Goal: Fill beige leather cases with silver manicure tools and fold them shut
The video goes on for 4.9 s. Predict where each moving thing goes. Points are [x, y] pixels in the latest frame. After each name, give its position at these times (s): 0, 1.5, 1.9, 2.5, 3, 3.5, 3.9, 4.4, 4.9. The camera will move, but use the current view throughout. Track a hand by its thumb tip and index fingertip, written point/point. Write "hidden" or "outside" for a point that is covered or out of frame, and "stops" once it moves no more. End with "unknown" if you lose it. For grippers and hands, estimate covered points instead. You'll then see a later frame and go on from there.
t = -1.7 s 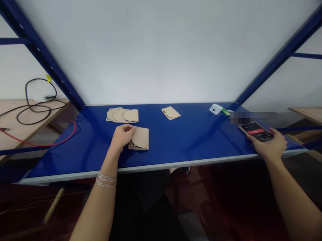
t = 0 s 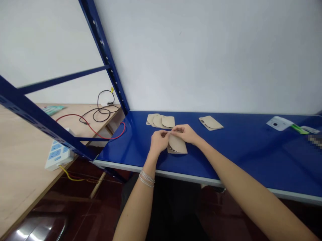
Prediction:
left hand: [170, 134]/[170, 135] [168, 137]/[171, 138] [170, 137]/[171, 138] [173, 134]/[175, 135] [176, 133]/[175, 134] stops
right hand: [171, 133]/[171, 134] [170, 134]/[171, 136] [171, 134]/[172, 134] [175, 130]/[174, 130] [176, 131]/[176, 131] [172, 134]/[175, 131] [176, 133]/[175, 128] [178, 133]/[173, 128] [180, 130]/[176, 126]

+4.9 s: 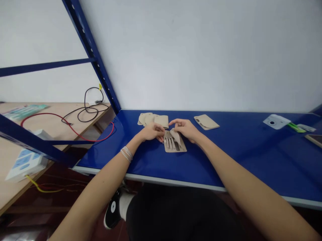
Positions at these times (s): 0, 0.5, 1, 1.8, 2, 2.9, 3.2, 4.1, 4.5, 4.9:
beige leather manicure case: [175, 142] [175, 141] [173, 137] [158, 119] [155, 118] [160, 119] [160, 119] stops
beige leather manicure case: [161, 120] [161, 120] [161, 120] [161, 120] [159, 126] [168, 148] [170, 148] [170, 141] [169, 135] [169, 135]
flat silver nail file: hidden hidden hidden hidden hidden hidden hidden [170, 142] [170, 142] [169, 132]
left hand: [169, 134]/[166, 134] [170, 132]/[166, 135] [164, 128]/[161, 130] [148, 113]/[150, 115] [145, 111]/[147, 113] [155, 113]/[154, 113] [154, 114]/[153, 115] [161, 133]/[161, 134] [160, 126]/[160, 125] [169, 130]/[163, 124]
right hand: [174, 130]/[169, 126] [177, 128]/[173, 127] [186, 127]/[182, 125] [176, 120]/[174, 117] [165, 123]/[169, 121] [167, 145]/[173, 138] [161, 141]/[168, 138] [181, 129]/[185, 131] [176, 133]/[173, 132] [170, 133]/[171, 129]

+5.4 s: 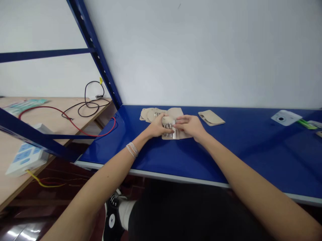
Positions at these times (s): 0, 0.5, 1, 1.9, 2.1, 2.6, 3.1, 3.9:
beige leather manicure case: [176, 131] [177, 133] [179, 135] [179, 137] [180, 137] [180, 136] [180, 134] [180, 137]
flat silver nail file: [174, 130] [174, 127] [176, 127] [194, 124] [195, 124] [195, 124] [193, 121] hidden
left hand: [174, 132]/[169, 119] [173, 134]/[171, 120] [174, 137]/[173, 124] [173, 139]/[173, 126] [173, 140]/[173, 126] [173, 140]/[173, 126] [174, 138]/[173, 124] [174, 140]/[177, 117]
right hand: [173, 126]/[176, 121] [173, 126]/[175, 122] [178, 119]/[179, 119] [194, 119]/[194, 119] [194, 119]/[195, 118] [193, 119]/[195, 118] [192, 114]/[193, 114] [169, 132]/[167, 125]

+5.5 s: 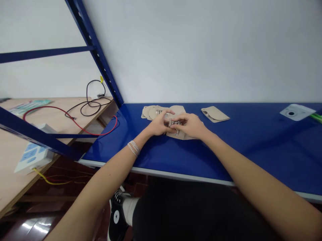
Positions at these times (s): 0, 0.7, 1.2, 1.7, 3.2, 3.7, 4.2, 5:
left hand: [176, 134]/[175, 115] [177, 135]/[177, 118] [176, 137]/[179, 118] [177, 136]/[177, 120] [178, 135]/[177, 123] [178, 135]/[177, 123] [178, 133]/[176, 122] [181, 134]/[176, 116]

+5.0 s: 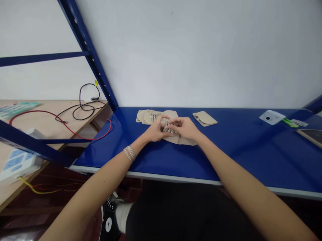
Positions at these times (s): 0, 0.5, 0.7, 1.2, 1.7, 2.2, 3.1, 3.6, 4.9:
beige leather manicure case: [179, 137] [180, 138] [180, 138] [180, 140] [180, 141] [179, 144] [178, 151] [176, 150] [174, 138]
bunch of silver manicure tools: [170, 129] [170, 131] [170, 130] [171, 130] [172, 131] [185, 123] [176, 128] [176, 127] hidden
left hand: [174, 138]/[169, 121] [173, 140]/[173, 121] [173, 138]/[172, 121] [172, 141]/[173, 121] [172, 142]/[174, 122] [167, 144]/[173, 123] [164, 147]/[174, 131] [167, 142]/[175, 132] [166, 132]/[164, 126]
right hand: [167, 127]/[167, 125] [168, 126]/[169, 125] [169, 125]/[169, 125] [170, 123]/[171, 124] [169, 126]/[171, 126] [182, 119]/[185, 119] [180, 124]/[180, 121] [177, 128]/[178, 122] [168, 132]/[168, 128]

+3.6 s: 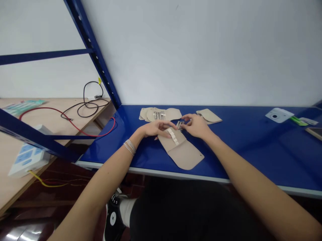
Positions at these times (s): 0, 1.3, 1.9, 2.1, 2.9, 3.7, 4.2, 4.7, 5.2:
beige leather manicure case: [180, 147] [177, 135] [178, 136] [178, 136] [179, 138] [178, 140] [182, 150] [181, 152] [177, 138]
bunch of silver manicure tools: [180, 125] hidden hidden hidden hidden [181, 122] [181, 122] [181, 126] [179, 118]
left hand: [171, 139]/[178, 130] [170, 129]/[167, 124] [169, 125]/[169, 123] [170, 127]/[169, 124] [171, 129]/[171, 126] [171, 133]/[171, 127] [169, 140]/[174, 135] [170, 139]/[174, 136] [169, 128]/[170, 123]
right hand: [180, 126]/[181, 120] [172, 129]/[172, 125] [173, 129]/[171, 128] [172, 128]/[171, 128] [171, 129]/[172, 131] [179, 124]/[179, 118] [178, 125]/[180, 120] [176, 128]/[173, 123] [181, 118]/[179, 119]

